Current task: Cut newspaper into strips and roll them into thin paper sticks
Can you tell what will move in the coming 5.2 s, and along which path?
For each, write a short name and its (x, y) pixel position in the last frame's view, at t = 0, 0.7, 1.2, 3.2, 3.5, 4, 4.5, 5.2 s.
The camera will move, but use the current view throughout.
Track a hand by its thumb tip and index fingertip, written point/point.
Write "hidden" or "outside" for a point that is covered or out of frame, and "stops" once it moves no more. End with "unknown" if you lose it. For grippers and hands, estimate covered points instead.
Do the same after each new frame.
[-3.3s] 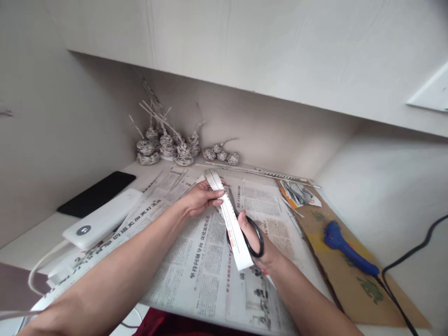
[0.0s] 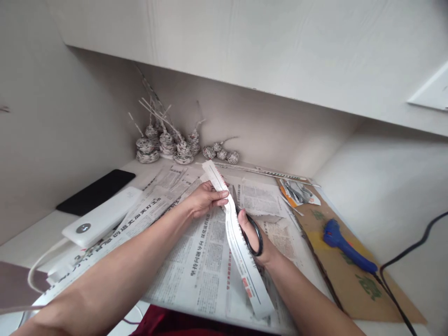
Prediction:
black-handled scissors: (244, 221) (239, 220) (242, 220) (243, 220) (241, 217) (242, 216) (242, 215) (256, 206)
newspaper strip with thin printed lines: (236, 236) (234, 247) (237, 250) (236, 255) (232, 257) (231, 260) (233, 265) (234, 281)
left hand: (230, 195)/(226, 187) (223, 188)/(220, 181) (230, 194)/(226, 186) (231, 194)/(228, 186) (225, 186)/(224, 184) (233, 195)/(230, 197) (234, 197)/(230, 197) (237, 198)/(228, 196)
right hand: (240, 211)/(227, 225) (236, 214)/(234, 237) (239, 212)/(229, 225) (237, 212)/(230, 230) (233, 214)/(236, 233) (240, 210)/(234, 233) (242, 209)/(234, 233) (256, 201)/(246, 217)

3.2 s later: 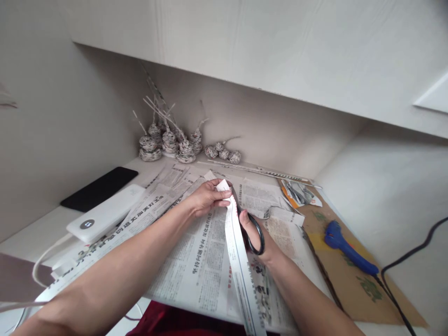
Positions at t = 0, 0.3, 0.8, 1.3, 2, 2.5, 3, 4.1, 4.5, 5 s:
black-handled scissors: (245, 219) (243, 217) (244, 215) (244, 215) (259, 205) (256, 205) (251, 208) stops
newspaper strip with thin printed lines: (239, 254) (235, 255) (233, 258) (235, 262) (236, 271) (210, 164) (4, 185) (150, 231) (164, 210) (160, 216)
left hand: (234, 194)/(231, 186) (228, 185)/(226, 183) (236, 195)/(232, 196) (237, 196)/(232, 197) (240, 197)/(231, 195) (155, 79)/(151, 92) (68, 10)/(82, 32) (193, 183)/(187, 174) (190, 168)/(190, 158) (190, 183)/(193, 174)
right hand: (240, 211)/(232, 229) (236, 213)/(238, 232) (243, 209)/(236, 233) (245, 208)/(235, 232) (259, 201)/(249, 217) (249, 203)/(247, 215) (243, 207)/(243, 219) stops

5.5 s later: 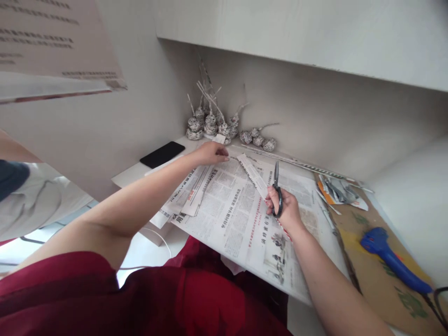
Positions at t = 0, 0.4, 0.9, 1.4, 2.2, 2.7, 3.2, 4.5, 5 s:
black-handled scissors: (277, 189) (277, 189) (302, 184) (301, 186) (287, 186) (277, 188) (284, 188) (296, 184) (289, 185)
newspaper strip with red characters: (260, 184) (260, 184) (266, 190) (268, 195) (265, 166) (260, 164) (254, 160) (275, 172) (268, 173)
left hand: (228, 161)/(226, 156) (253, 175)/(248, 175) (265, 194)/(276, 190) (267, 197)/(276, 199) (264, 180)/(270, 181) (260, 172)/(268, 173) (255, 162)/(259, 161) (266, 175)/(260, 183) (262, 174)/(267, 178)
right hand: (267, 187)/(268, 199) (269, 187)/(268, 199) (295, 178)/(289, 190) (294, 178)/(289, 191) (273, 190)/(282, 194) (270, 196)/(274, 196) (271, 193)/(273, 194) (282, 184)/(279, 188) (276, 187)/(276, 190)

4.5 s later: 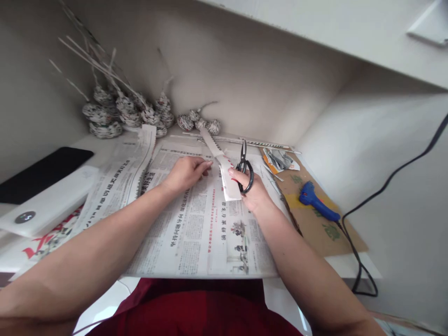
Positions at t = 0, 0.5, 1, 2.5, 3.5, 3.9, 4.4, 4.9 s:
black-handled scissors: (243, 167) (236, 170) (227, 175) (234, 171) (226, 175) (229, 175) (232, 172) (216, 187)
newspaper strip with red characters: (221, 159) (214, 161) (204, 158) (214, 168) (203, 154) (202, 154) (188, 136) (156, 123)
left hand: (212, 164)/(209, 175) (208, 164)/(214, 168) (211, 159)/(213, 160) (220, 164)/(221, 166) (216, 168)/(214, 169) (214, 164)/(215, 167) (205, 156)/(207, 157) (174, 132)/(176, 132)
right hand: (229, 171)/(229, 175) (223, 177)/(225, 178) (215, 183)/(220, 185) (219, 177)/(224, 180) (215, 182)/(220, 188) (215, 183)/(221, 185) (221, 175)/(222, 184) (214, 189)/(209, 202)

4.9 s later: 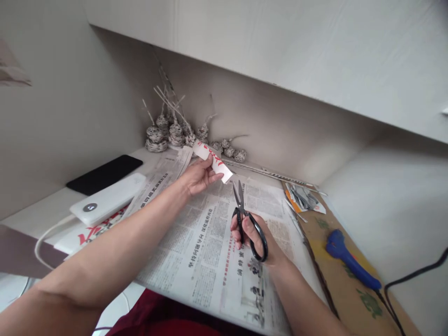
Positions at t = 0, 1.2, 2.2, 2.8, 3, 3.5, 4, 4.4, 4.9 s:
newspaper strip with red characters: (201, 149) (210, 157) (214, 156) (214, 156) (213, 155) (209, 158) (210, 158) (217, 163) (216, 162)
left hand: (212, 158)/(214, 159) (230, 178)/(230, 175) (235, 185)/(233, 177) (234, 185)/(231, 177) (232, 181)/(229, 175) (222, 170)/(220, 169) (222, 170)/(221, 170) (231, 186)/(231, 179) (230, 184)/(228, 176)
right hand: (243, 217)/(233, 229) (248, 210)/(228, 226) (253, 210)/(229, 227) (254, 210)/(235, 232) (244, 212)/(237, 233) (238, 215)/(236, 237) (242, 214)/(235, 234) stops

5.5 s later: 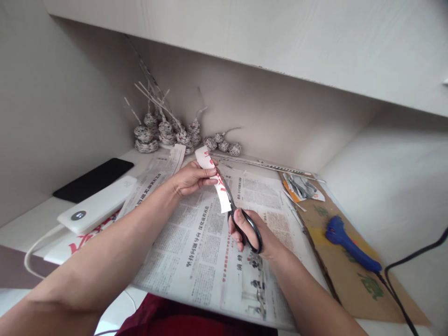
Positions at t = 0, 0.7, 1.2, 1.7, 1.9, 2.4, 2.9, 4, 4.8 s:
newspaper strip with red characters: (204, 157) (205, 156) (207, 158) (209, 161) (207, 160) (205, 161) (211, 165) (213, 169) (216, 174)
left hand: (218, 173)/(216, 164) (221, 174)/(219, 165) (220, 168)/(221, 169) (225, 180)/(225, 174) (224, 179)/(223, 174) (216, 168)/(216, 163) (223, 178)/(222, 170) (221, 175)/(219, 171) (222, 175)/(220, 172)

